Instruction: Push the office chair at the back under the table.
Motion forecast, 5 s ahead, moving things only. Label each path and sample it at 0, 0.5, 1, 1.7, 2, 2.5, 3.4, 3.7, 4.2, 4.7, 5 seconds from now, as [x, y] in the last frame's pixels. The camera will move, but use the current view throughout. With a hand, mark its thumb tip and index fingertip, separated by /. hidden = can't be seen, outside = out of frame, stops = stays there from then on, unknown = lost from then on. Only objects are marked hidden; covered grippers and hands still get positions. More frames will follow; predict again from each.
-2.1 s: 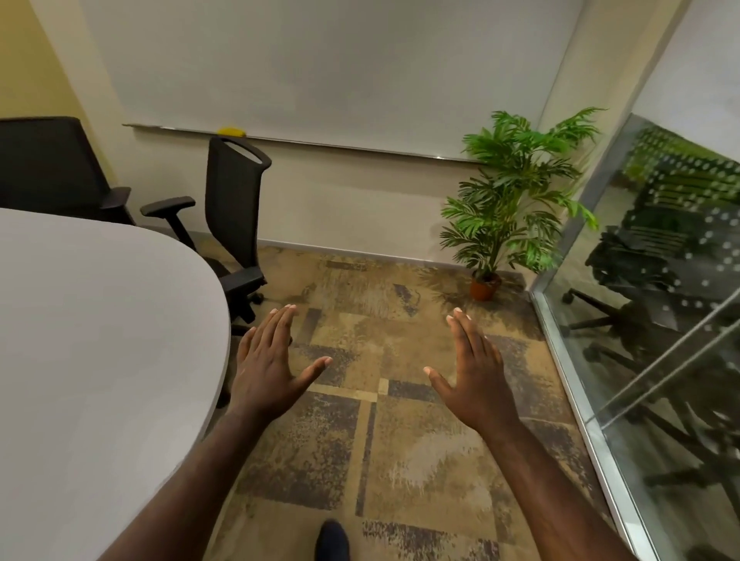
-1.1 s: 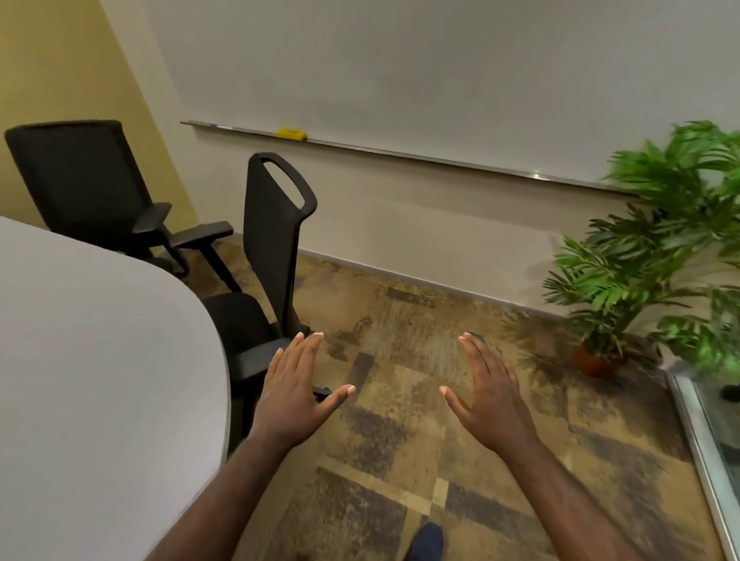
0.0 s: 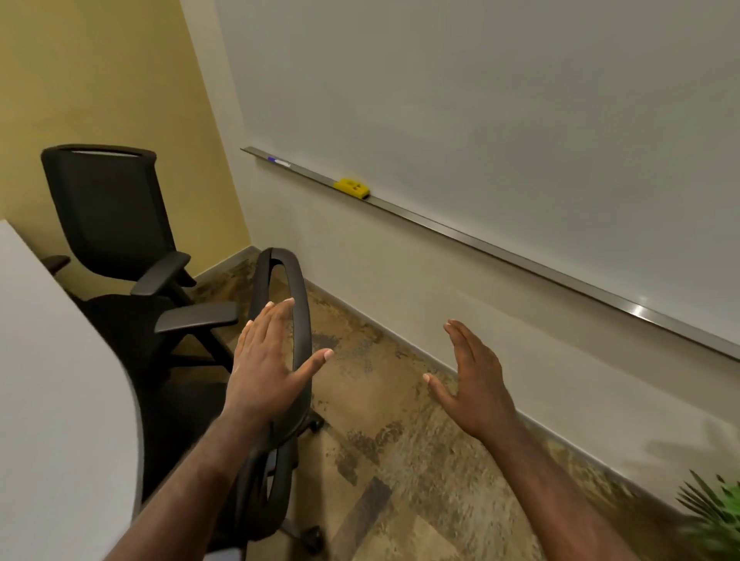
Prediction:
left hand: [329, 344]/[290, 295] [346, 234]/[308, 207] [321, 191]/[281, 175] [232, 170]/[187, 166] [207, 168]/[162, 168] [176, 185]/[134, 192] [180, 259]/[148, 284] [194, 280]/[171, 311] [213, 296]/[188, 332] [225, 305]/[194, 339] [231, 312]/[199, 346]
right hand: [425, 369]/[447, 319] [407, 252]/[417, 215] [363, 212]/[364, 183] [263, 181]/[254, 155] [231, 177]/[215, 153] [189, 193]/[164, 174] [176, 271]/[141, 270] [183, 297]/[155, 300] [186, 321]/[186, 331] [190, 328]/[193, 337] [196, 334]/[197, 341]

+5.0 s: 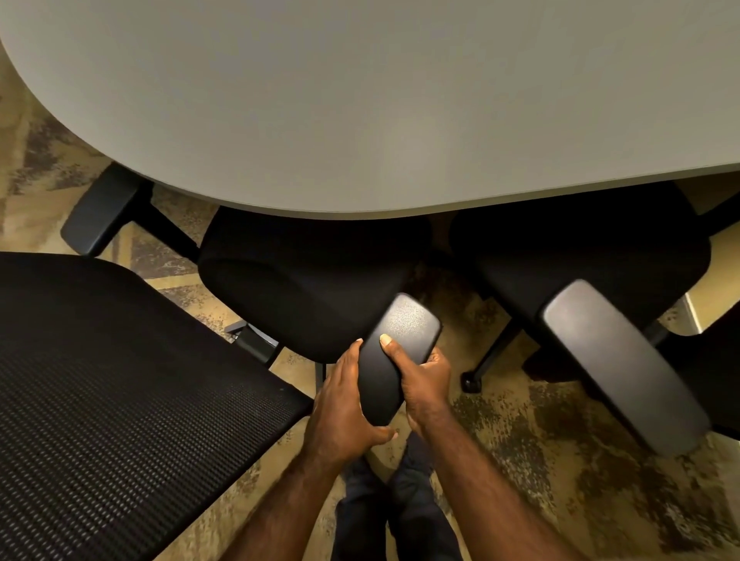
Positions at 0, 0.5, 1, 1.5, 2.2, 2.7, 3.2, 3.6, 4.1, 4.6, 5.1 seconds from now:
left hand: [399, 430]/[354, 335] [395, 423]/[356, 338] [403, 412]/[343, 321] [392, 416]/[317, 306] outside unknown
right hand: [381, 343]/[399, 340] [380, 343]/[397, 341] [410, 341]/[442, 330] [423, 371]/[464, 286] unknown

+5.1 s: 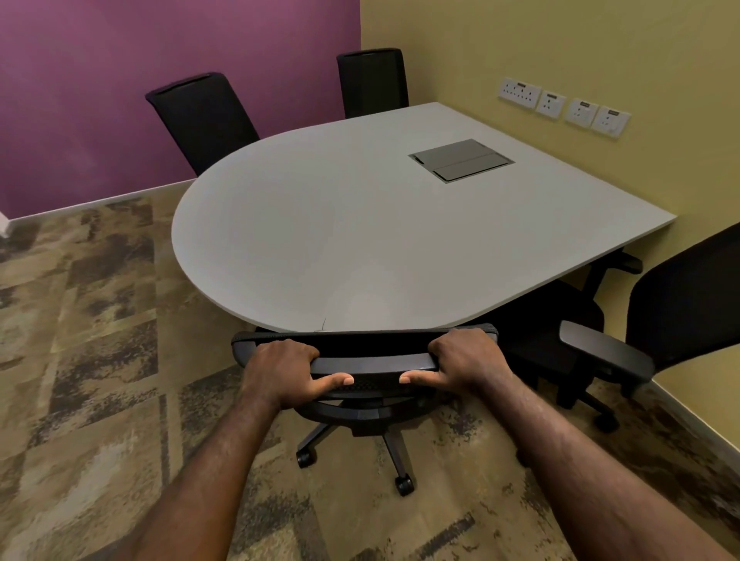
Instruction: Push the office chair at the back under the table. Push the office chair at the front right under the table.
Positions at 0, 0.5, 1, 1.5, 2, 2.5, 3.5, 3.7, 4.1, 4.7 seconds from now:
left hand: [351, 375]/[305, 375] [336, 339]/[293, 339] [338, 326]/[298, 328] [350, 331]/[308, 333] [357, 346]/[333, 308] [400, 351]/[367, 269] [639, 333]/[596, 259] [650, 329]/[612, 262] [636, 322]/[607, 276] [610, 347]/[575, 317]
right hand: [400, 377]/[448, 366] [380, 341]/[427, 338] [383, 328]/[428, 323] [394, 331]/[436, 322] [405, 351]/[422, 301] [459, 362]/[499, 283] [682, 350]/[732, 292] [690, 351]/[734, 300] [667, 346]/[699, 313] [631, 358]/[642, 326]

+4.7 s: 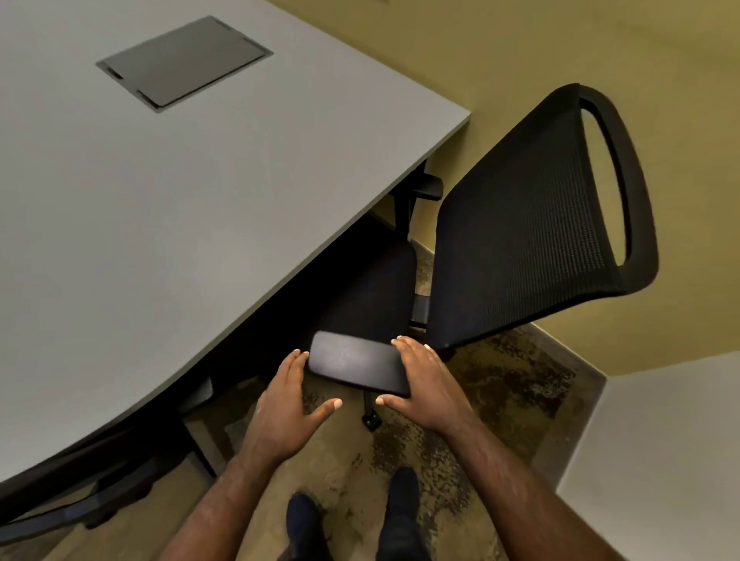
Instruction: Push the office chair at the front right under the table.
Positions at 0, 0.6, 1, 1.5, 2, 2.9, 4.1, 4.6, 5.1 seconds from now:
left hand: [342, 397]/[305, 347] [353, 366]/[300, 353] [354, 359]/[340, 355] [346, 358]/[338, 355] [345, 363]/[336, 360] [351, 366]/[335, 366] [336, 369]/[297, 329] [340, 351]/[307, 280] [458, 306]/[408, 232]
right hand: [374, 397]/[393, 334] [370, 398]/[381, 337] [372, 396]/[377, 341] [364, 396]/[370, 340] [362, 399]/[369, 345] [362, 403]/[370, 352] [364, 375]/[390, 313] [437, 338]/[486, 258] [579, 307]/[631, 215]

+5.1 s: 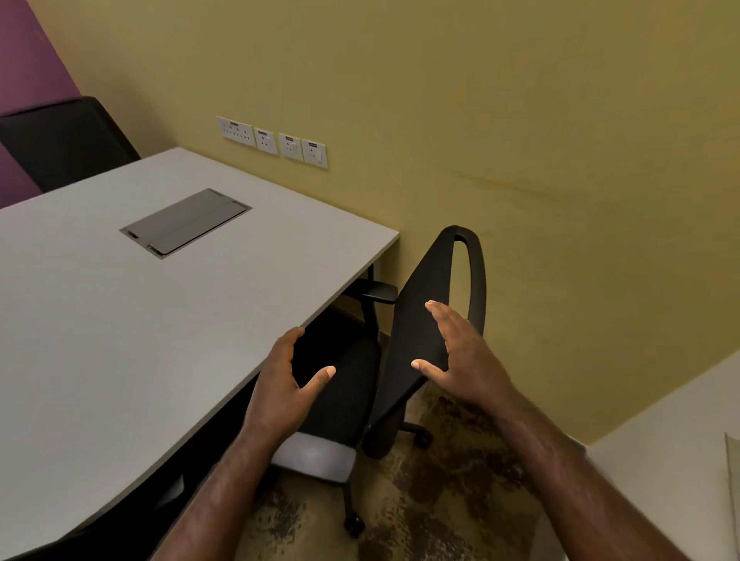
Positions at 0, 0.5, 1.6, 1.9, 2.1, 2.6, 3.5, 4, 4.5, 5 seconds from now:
left hand: [331, 367]/[300, 325] [390, 333]/[363, 292] [505, 307]/[465, 286] [492, 312]/[473, 313] [476, 328]/[468, 333] [430, 342]/[418, 347] [363, 308]/[352, 312] [349, 295]/[340, 298] [350, 291]/[341, 294] [351, 290]/[343, 292]
right hand: [412, 360]/[429, 300] [465, 308]/[475, 272] [485, 279]/[469, 256] [479, 278]/[469, 269] [474, 284]/[475, 280] [459, 292]/[458, 290] [410, 268]/[408, 269] [396, 260]/[396, 257] [395, 258]/[394, 253] [394, 255]/[392, 251]

